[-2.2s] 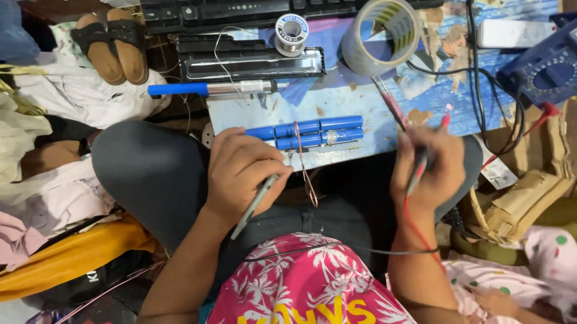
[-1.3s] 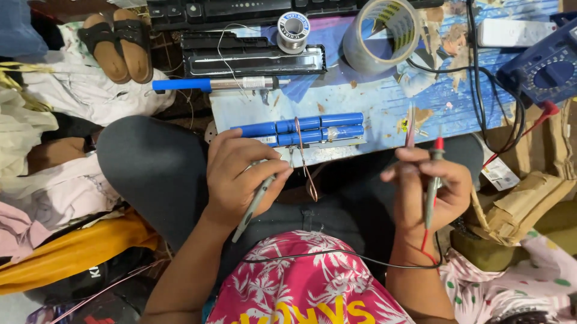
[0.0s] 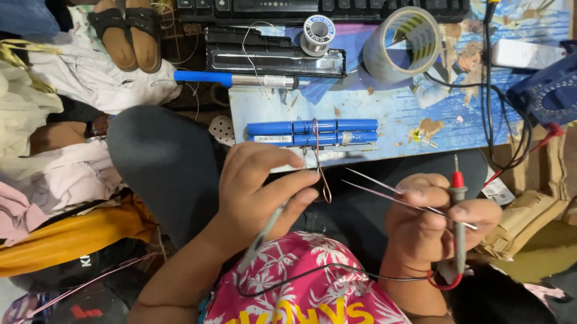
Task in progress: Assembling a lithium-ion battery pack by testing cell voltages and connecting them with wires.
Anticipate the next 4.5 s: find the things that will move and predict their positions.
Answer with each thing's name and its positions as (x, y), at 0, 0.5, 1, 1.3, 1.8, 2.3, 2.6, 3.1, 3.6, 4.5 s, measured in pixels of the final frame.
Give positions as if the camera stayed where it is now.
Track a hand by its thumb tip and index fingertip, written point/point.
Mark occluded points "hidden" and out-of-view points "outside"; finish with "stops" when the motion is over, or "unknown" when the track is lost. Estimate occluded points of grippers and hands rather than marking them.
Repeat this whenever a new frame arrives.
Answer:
pink tweezers: (408, 200) (424, 235) (420, 191) (424, 191) (445, 227) (441, 220) (413, 193) (370, 184) (370, 183) (362, 185)
red-tipped multimeter probe: (459, 216) (485, 240) (456, 236) (418, 243) (404, 259) (409, 254) (386, 231) (345, 206) (345, 201) (340, 199)
black-tipped multimeter probe: (266, 230) (297, 257) (286, 252) (297, 263) (306, 265) (274, 245) (261, 227) (248, 217) (264, 189) (274, 186)
left hand: (313, 188)/(314, 175) (353, 204)/(354, 215) (326, 198)/(331, 193) (339, 207)/(342, 196) (356, 222)/(362, 208) (326, 193)/(341, 185) (298, 178)/(309, 170) (270, 190)/(275, 171) (291, 164)/(299, 157) (301, 164)/(305, 153)
right hand: (429, 217)/(453, 211) (451, 252)/(476, 244) (422, 229)/(441, 209) (392, 244)/(395, 219) (375, 233)/(390, 229) (375, 223)/(383, 216) (356, 198)/(360, 190) (326, 179)/(329, 173) (325, 179)/(329, 170) (323, 179)/(322, 169)

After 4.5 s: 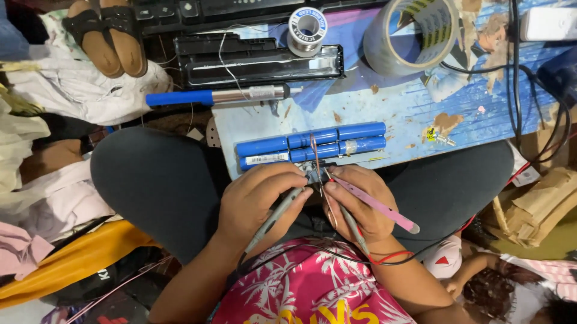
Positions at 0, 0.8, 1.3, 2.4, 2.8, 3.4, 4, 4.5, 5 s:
pink tweezers: (373, 202) (367, 202) (363, 205) (360, 204) (370, 196) (385, 180) (424, 178) (433, 173) (421, 156)
red-tipped multimeter probe: (350, 220) (348, 219) (347, 220) (353, 222) (355, 219) (363, 212) (398, 215) (409, 208) (402, 196)
black-tipped multimeter probe: (275, 216) (276, 213) (278, 213) (280, 212) (279, 212) (280, 219) (268, 233) (278, 208) (281, 187)
blue battery pack with wires: (311, 147) (311, 147) (311, 147) (311, 147) (311, 147) (311, 147) (311, 147) (312, 144) (312, 127)
left hand: (303, 186)/(306, 176) (306, 185)/(307, 176) (306, 184)/(308, 175) (311, 187)/(309, 179) (305, 183)/(308, 175) (306, 187)/(310, 179) (271, 172)/(282, 153) (286, 157)/(288, 128) (270, 124)/(287, 107)
right hand: (329, 196)/(327, 186) (328, 194)/(321, 187) (324, 193)/(318, 186) (328, 192)/(323, 189) (331, 196)/(326, 183) (334, 186)/(335, 177) (362, 190)/(367, 182) (381, 182)/(384, 174) (372, 169)/(375, 162)

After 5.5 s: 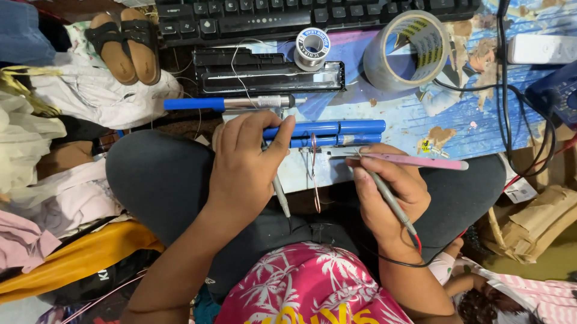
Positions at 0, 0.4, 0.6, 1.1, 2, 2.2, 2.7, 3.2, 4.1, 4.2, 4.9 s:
pink tweezers: (408, 160) (390, 174) (381, 178) (379, 174) (374, 175) (374, 175) (369, 177) stops
red-tipped multimeter probe: (389, 199) (371, 200) (364, 202) (364, 199) (359, 200) (358, 200) (355, 199) (353, 199) (356, 201) stops
black-tipped multimeter probe: (279, 189) (275, 193) (274, 193) (271, 196) (261, 227) (261, 228) (275, 215) (267, 235) (296, 247) (295, 247) (291, 243)
left hand: (280, 142)/(295, 116) (285, 149)/(293, 123) (284, 151)/(292, 124) (287, 153)/(290, 124) (294, 190)/(297, 180) (288, 191)/(283, 191) (294, 193)/(295, 177) (286, 193)/(300, 192) (318, 197)/(330, 186) (316, 197)/(330, 185) (313, 187)/(321, 187)
right hand: (360, 170)/(364, 160) (343, 181)/(342, 173) (341, 184)/(336, 175) (337, 177)/(334, 172) (333, 179)/(328, 171) (332, 180)/(325, 172) stops

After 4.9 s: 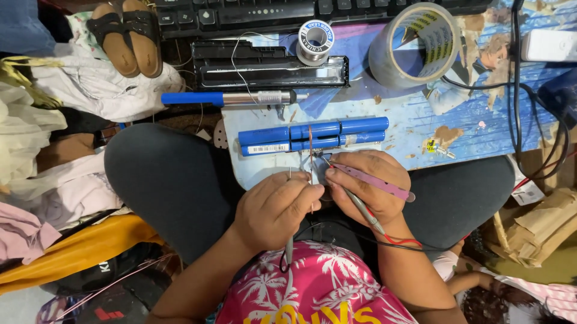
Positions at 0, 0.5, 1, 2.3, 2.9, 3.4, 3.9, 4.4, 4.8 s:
black-tipped multimeter probe: (289, 245) (295, 242) (290, 238) (289, 229) (300, 231) (306, 231) (303, 227) (294, 222) (282, 223)
left hand: (314, 188)/(322, 188) (327, 199)/(328, 194) (320, 200)/(322, 194) (309, 177)/(320, 177) (321, 173)/(328, 168) (323, 171)/(330, 167) (318, 170)/(324, 153) (316, 175)/(315, 154) (311, 185)/(303, 157)

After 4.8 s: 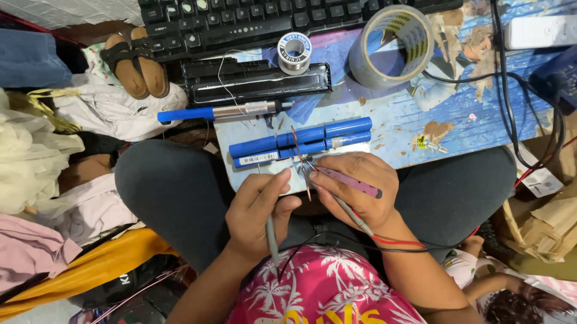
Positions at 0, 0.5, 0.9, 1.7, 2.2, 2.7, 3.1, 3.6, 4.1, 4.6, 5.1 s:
pink tweezers: (344, 180) (335, 181) (348, 180) (358, 180) (348, 179) (337, 182) (333, 181) (334, 180) (332, 178) (336, 179) (338, 180)
black-tipped multimeter probe: (270, 232) (256, 229) (255, 228) (240, 228) (248, 232) (252, 220) (255, 205) (260, 198) (261, 196) (266, 202) (263, 201)
left hand: (298, 194)/(287, 168) (271, 197)/(276, 197) (271, 197)/(271, 195) (272, 221)/(279, 223) (279, 220)/(281, 209) (285, 197)/(277, 185) (290, 185)/(280, 180) (287, 183)/(286, 176) (292, 181)/(289, 178) (297, 182)/(294, 174) (289, 176)/(292, 170)

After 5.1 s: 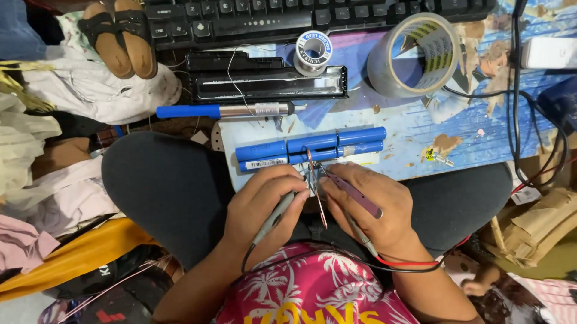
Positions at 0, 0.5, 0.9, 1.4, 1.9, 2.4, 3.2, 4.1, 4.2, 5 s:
pink tweezers: (352, 193) (352, 193) (354, 192) (360, 191) (354, 185) (356, 190) (384, 175) (453, 160) stops
red-tipped multimeter probe: (359, 231) (358, 230) (359, 230) (362, 232) (357, 231) (358, 234) (374, 218) (440, 198) (414, 203) (368, 203)
black-tipped multimeter probe: (276, 213) (276, 212) (277, 210) (277, 210) (277, 209) (279, 210) (277, 205) (275, 198) stops
left hand: (304, 188)/(307, 182) (302, 188)/(305, 180) (305, 187)/(307, 181) (308, 186)/(309, 183) (309, 188)/(309, 182) (309, 189)/(309, 182) (306, 182)/(306, 172) (305, 184)/(302, 169) stops
right hand: (324, 189)/(319, 181) (326, 190)/(320, 182) (329, 194)/(323, 181) (333, 193)/(327, 181) (329, 192)/(324, 179) (328, 193)/(324, 181) (342, 195)/(337, 183) (395, 178)/(401, 152) (371, 183)/(361, 158) (331, 187)/(339, 188)

